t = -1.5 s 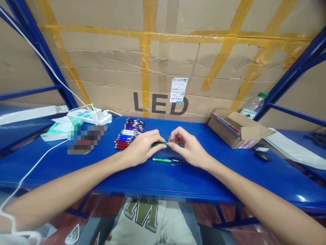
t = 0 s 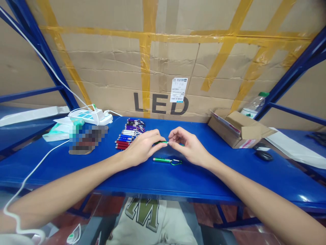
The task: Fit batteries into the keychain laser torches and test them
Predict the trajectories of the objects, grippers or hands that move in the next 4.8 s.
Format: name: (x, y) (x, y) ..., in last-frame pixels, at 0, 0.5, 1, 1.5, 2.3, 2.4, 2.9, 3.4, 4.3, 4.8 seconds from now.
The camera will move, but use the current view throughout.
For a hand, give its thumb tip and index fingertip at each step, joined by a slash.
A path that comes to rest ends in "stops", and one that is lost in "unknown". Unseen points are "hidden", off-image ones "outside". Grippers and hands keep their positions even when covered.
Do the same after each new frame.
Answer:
green laser torch: (160, 143) (159, 149) (160, 151) (160, 151) (158, 145) (157, 146) (157, 145) (157, 142) stops
left hand: (167, 144)/(166, 143) (167, 151)/(166, 152) (167, 154)/(166, 154) (167, 154)/(166, 154) (164, 147)/(164, 147) (164, 147)/(164, 147) (165, 147)/(164, 146) (164, 143)/(164, 144) stops
right hand: (169, 142)/(170, 139) (179, 134)/(176, 133) (182, 138)/(178, 139) (179, 140)/(181, 140) (172, 147)/(176, 150) (173, 144)/(176, 147) (175, 137)/(178, 140) (173, 143)/(170, 141) stops

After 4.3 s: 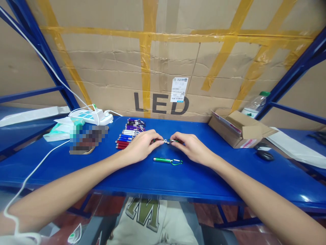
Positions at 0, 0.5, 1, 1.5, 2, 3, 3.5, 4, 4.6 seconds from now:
green laser torch: (157, 141) (158, 141) (158, 141) (159, 144) (159, 143) (159, 143) (157, 139) (157, 139) (159, 147)
green carabiner clip: (172, 142) (171, 142) (171, 142) (171, 140) (171, 141) (170, 140) (170, 138) (170, 137) (171, 148)
left hand: (163, 141)/(163, 141) (164, 141)/(165, 142) (165, 142)/(165, 141) (166, 145)/(167, 146) (167, 145)/(168, 147) (169, 144)/(167, 148) (165, 138)/(166, 140) (165, 138)/(165, 140) (167, 148)/(167, 150)
right hand: (172, 142)/(172, 144) (172, 142)/(170, 143) (171, 144)/(167, 141) (172, 143)/(168, 141) (172, 144)/(168, 142) (171, 143)/(169, 142) (171, 141)/(168, 139) (175, 135)/(172, 140) (173, 144)/(175, 149)

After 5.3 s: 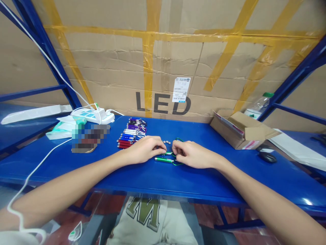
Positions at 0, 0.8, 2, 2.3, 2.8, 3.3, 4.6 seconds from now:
green laser torch: hidden hidden (157, 143) (158, 140) (159, 136) (160, 138) (165, 141)
left hand: (166, 151)/(166, 152) (165, 154)/(166, 154) (157, 143)/(159, 142) (157, 141)/(158, 140) (161, 138)/(159, 135) (163, 140)/(163, 136) (166, 143)/(169, 141)
right hand: (179, 157)/(177, 156) (179, 152)/(175, 153) (174, 147)/(162, 143) (174, 146)/(163, 144) (174, 144)/(165, 145) (174, 146)/(168, 145) (173, 150)/(170, 146)

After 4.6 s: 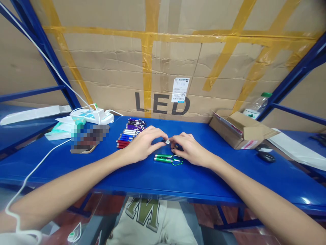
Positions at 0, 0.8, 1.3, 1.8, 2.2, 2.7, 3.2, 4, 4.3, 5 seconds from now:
silver button battery: hidden (176, 147) (174, 139) (171, 142) (170, 142) (170, 142) (169, 142) hidden hidden hidden
right hand: (173, 150)/(169, 146) (176, 139)/(172, 130) (175, 141)/(172, 131) (173, 144)/(170, 133) (173, 144)/(170, 134) (173, 144)/(169, 135) (173, 145)/(169, 135) (176, 142)/(171, 137) (180, 148)/(173, 146) (175, 143)/(169, 138)

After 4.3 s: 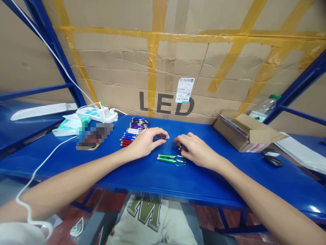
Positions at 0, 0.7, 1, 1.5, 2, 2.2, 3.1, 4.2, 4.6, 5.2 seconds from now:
silver button battery: (179, 148) (177, 143) (173, 143) (171, 143) hidden hidden hidden hidden hidden hidden
left hand: (165, 140)/(169, 138) (166, 141)/(169, 140) (168, 145)/(171, 144) (169, 148)/(171, 144) (167, 142)/(170, 140) (167, 141)/(169, 140) (166, 143)/(168, 140) (168, 144)/(171, 142) stops
right hand: (183, 148)/(176, 147) (178, 144)/(172, 138) (176, 144)/(171, 136) (175, 145)/(170, 139) (182, 142)/(178, 140) (180, 148)/(179, 150) (180, 150)/(178, 151) (176, 142)/(174, 138) (177, 141)/(174, 134) (178, 141)/(174, 134)

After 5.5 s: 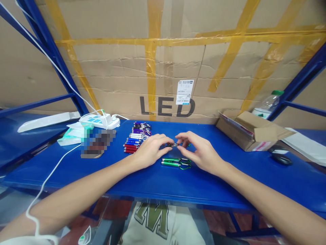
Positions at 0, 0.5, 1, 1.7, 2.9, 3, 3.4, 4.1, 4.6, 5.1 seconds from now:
right hand: (180, 147)/(176, 139) (179, 147)/(176, 141) (188, 138)/(184, 134) (186, 146)/(183, 148) (179, 145)/(176, 143) (179, 144)/(176, 142) (179, 145)/(175, 144) stops

